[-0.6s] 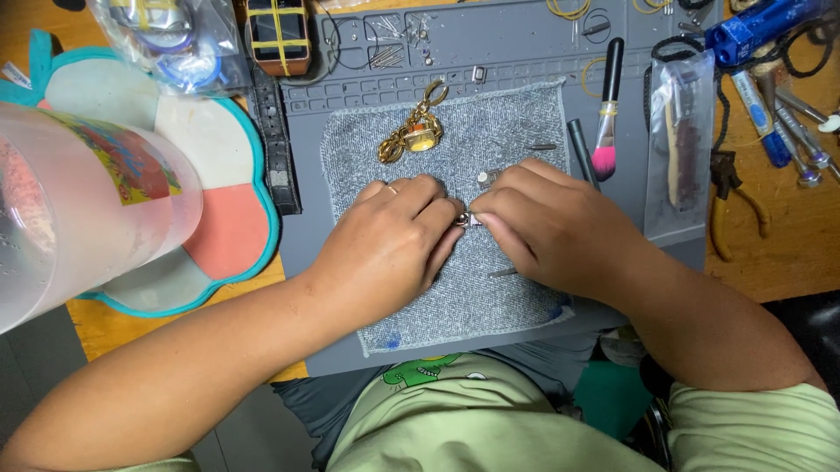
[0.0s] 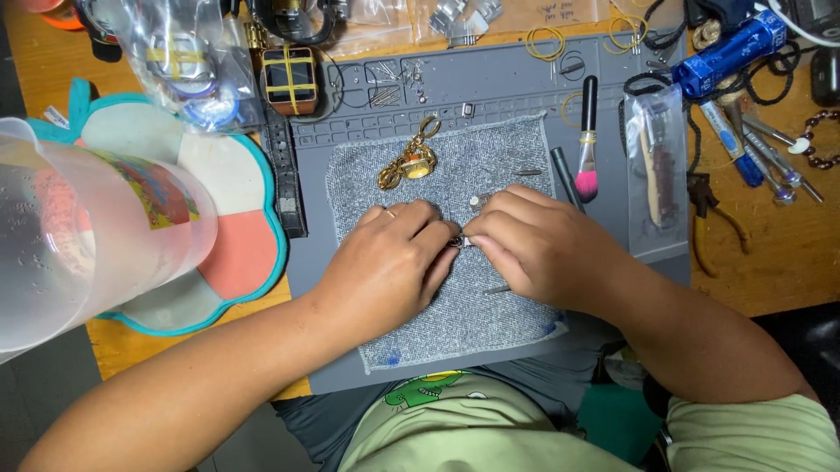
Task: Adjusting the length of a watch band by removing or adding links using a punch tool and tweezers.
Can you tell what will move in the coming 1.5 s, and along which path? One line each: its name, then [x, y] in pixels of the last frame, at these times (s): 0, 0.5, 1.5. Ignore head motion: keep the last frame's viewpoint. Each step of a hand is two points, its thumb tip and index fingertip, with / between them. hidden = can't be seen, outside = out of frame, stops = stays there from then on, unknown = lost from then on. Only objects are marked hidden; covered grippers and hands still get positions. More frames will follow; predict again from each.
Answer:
metal link watch band: [465, 241] [474, 242] [489, 224]
left hand: [454, 248]/[447, 241] [452, 250]/[449, 245] [465, 230]/[466, 220]
right hand: [472, 234]/[472, 241] [485, 223]/[483, 233] [480, 236]/[481, 215]

